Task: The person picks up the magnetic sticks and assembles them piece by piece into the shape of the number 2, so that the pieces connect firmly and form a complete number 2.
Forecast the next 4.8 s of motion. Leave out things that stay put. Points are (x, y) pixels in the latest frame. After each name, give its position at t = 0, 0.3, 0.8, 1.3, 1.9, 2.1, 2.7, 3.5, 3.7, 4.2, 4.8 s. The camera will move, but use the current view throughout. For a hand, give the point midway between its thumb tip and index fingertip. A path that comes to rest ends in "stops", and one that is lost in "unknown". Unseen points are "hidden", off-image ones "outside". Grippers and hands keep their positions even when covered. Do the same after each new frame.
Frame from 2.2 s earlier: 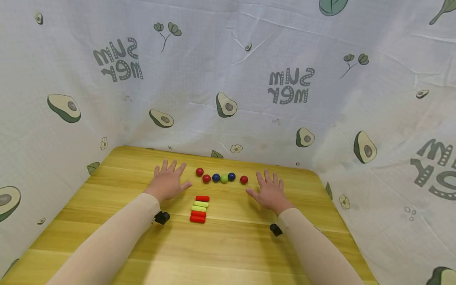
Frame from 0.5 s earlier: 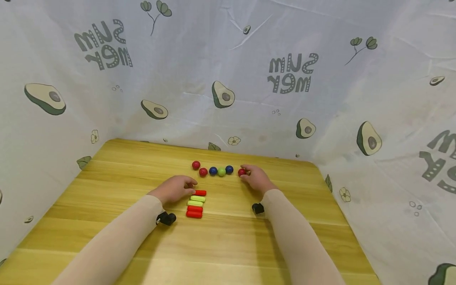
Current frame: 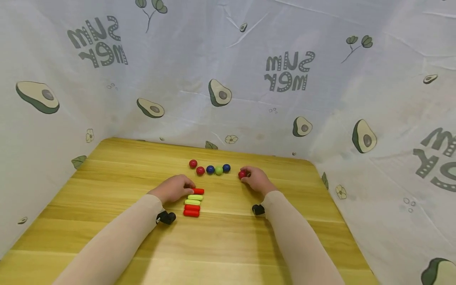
red magnetic ball: (242, 175) (245, 178) (243, 183) (240, 185) (239, 186) (239, 186) (240, 186) (245, 185) stops
red magnetic stick: (197, 191) (197, 188) (204, 185) (218, 186) (228, 186) (229, 186) (230, 185) (233, 185) stops
left hand: (202, 191) (201, 190) (209, 186) (223, 187) (233, 187) (234, 187) (233, 184) (210, 170) (209, 171) (209, 173) (209, 175)
right hand: (249, 175) (252, 179) (250, 184) (246, 187) (245, 188) (245, 188) (246, 188) (251, 188) stops

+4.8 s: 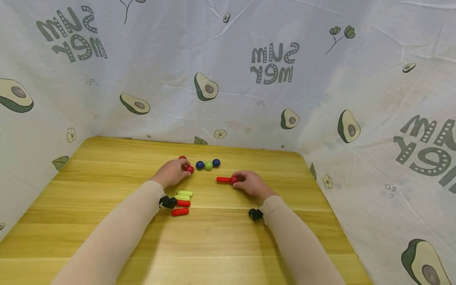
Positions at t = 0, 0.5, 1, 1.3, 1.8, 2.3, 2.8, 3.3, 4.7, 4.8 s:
red magnetic ball: (190, 169) (194, 176) (201, 179) (204, 180) (207, 180) stops
left hand: (198, 171) (202, 178) (209, 180) (212, 181) (216, 181) (217, 181) (217, 181) (218, 181) (196, 184) (193, 187)

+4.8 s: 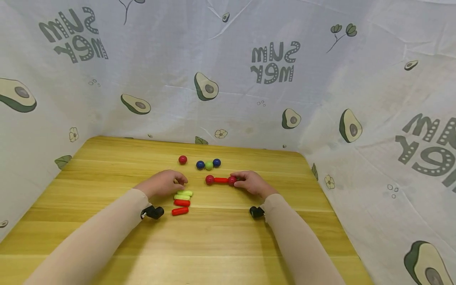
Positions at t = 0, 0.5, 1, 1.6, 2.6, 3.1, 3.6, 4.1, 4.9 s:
yellow-green magnetic stick: (185, 192) (185, 193) (186, 192) (186, 190) (201, 183) (212, 186) (223, 189) (228, 189) (230, 187)
left hand: (193, 187) (192, 193) (193, 193) (194, 191) (209, 183) (220, 188) (231, 192) (236, 192) (238, 191)

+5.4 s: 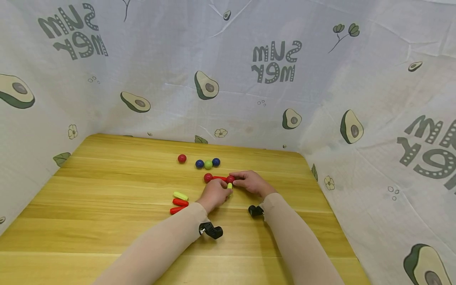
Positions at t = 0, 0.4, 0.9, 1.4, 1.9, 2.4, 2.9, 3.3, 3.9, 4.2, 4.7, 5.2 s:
left hand: (238, 191) (238, 190) (239, 191) (239, 191) (239, 193) (239, 193) (236, 193) (226, 191) (195, 166) (190, 160) stops

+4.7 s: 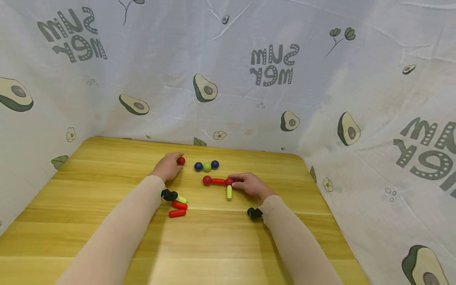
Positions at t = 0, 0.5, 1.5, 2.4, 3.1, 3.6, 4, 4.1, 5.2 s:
red magnetic ball: (181, 161) (181, 163) (191, 175) (217, 202) (225, 205) (227, 203) (228, 202) stops
left hand: (190, 161) (190, 162) (201, 176) (226, 205) (235, 208) (237, 207) stops

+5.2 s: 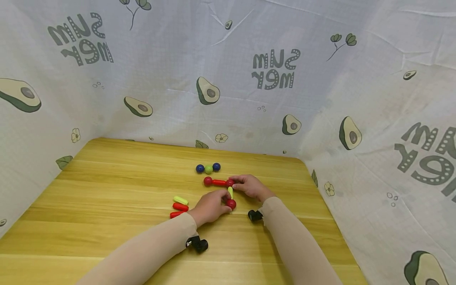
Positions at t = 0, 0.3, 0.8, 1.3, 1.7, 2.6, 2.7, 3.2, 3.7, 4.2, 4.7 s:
yellow-green magnetic stick: (181, 200) (181, 200) (181, 200) (181, 200) (181, 201) (182, 201) (182, 201) (184, 198) (188, 192) (201, 193) (210, 199)
left hand: (240, 207) (237, 205) (208, 195) (190, 197) (187, 200) (186, 201) (186, 201) (188, 200) (193, 195) (205, 196) (215, 201)

